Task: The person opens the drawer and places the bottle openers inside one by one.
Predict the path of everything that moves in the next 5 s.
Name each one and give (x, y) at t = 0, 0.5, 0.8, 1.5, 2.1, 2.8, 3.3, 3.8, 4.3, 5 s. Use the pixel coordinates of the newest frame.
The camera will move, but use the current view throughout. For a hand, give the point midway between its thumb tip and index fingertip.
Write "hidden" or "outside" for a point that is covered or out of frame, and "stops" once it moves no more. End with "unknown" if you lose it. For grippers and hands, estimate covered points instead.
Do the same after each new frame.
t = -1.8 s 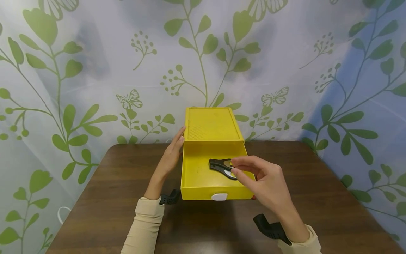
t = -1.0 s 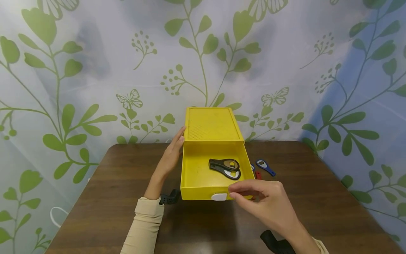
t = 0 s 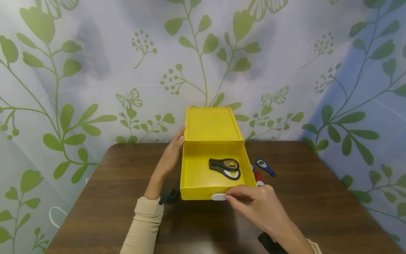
yellow top drawer with white tab: (216, 176) (215, 175) (215, 174) (216, 168) (215, 160) (214, 155) stops
right hand: (229, 200) (229, 197) (228, 194) (227, 181) (224, 168) (223, 159) (223, 153) (223, 153) (223, 155) (218, 164)

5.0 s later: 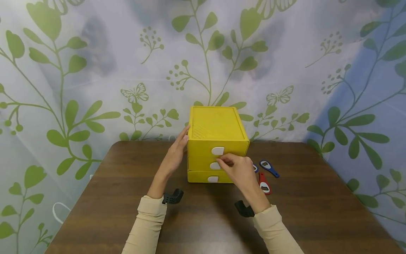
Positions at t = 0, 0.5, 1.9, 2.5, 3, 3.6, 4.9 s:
yellow middle drawer with white tab: (213, 164) (214, 164) (215, 170) (216, 175) (216, 177) (216, 181) (216, 185)
right hand: (220, 161) (221, 167) (223, 178) (223, 187) (224, 191) (225, 198) (224, 207)

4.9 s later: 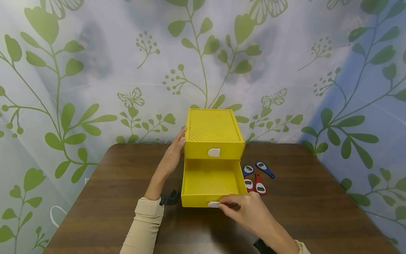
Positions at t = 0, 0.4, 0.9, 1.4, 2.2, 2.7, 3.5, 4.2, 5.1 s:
right hand: (221, 207) (225, 203) (230, 191) (241, 179) (255, 166) (258, 166) (261, 171) (260, 177) (260, 182)

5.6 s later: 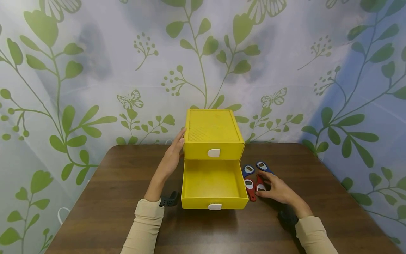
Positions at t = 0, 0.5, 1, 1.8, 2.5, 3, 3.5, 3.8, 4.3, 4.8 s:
red bottle opener: (260, 184) (261, 184) (261, 184) (261, 184) (262, 181) (261, 178) (259, 174) (257, 173) (252, 171) (242, 171)
right hand: (261, 182) (261, 183) (261, 182) (261, 185) (260, 182) (260, 177) (256, 174) (253, 173) (248, 170) (238, 169)

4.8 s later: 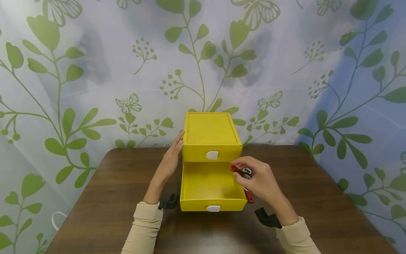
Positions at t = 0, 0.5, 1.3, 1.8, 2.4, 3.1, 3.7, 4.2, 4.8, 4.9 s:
red bottle opener: (240, 173) (234, 171) (228, 173) (228, 180) (223, 183) stops
right hand: (237, 171) (229, 167) (225, 163) (225, 169) (229, 168) (242, 164) (247, 166) (248, 174) (247, 180) (247, 181)

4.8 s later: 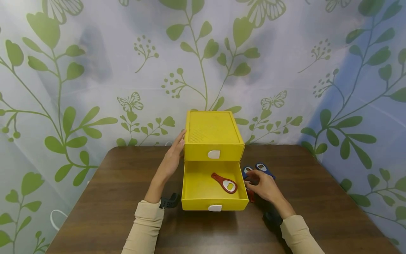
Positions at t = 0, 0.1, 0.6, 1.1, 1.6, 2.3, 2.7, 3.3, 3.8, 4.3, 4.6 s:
red bottle opener: (250, 191) (250, 191) (249, 191) (250, 192) (250, 190) (251, 183) (254, 182) (255, 180) (254, 181) (250, 183) (244, 185)
right hand: (249, 180) (250, 181) (249, 183) (248, 184) (248, 183) (250, 176) (253, 171) (253, 167) (250, 167) (244, 167) (239, 168)

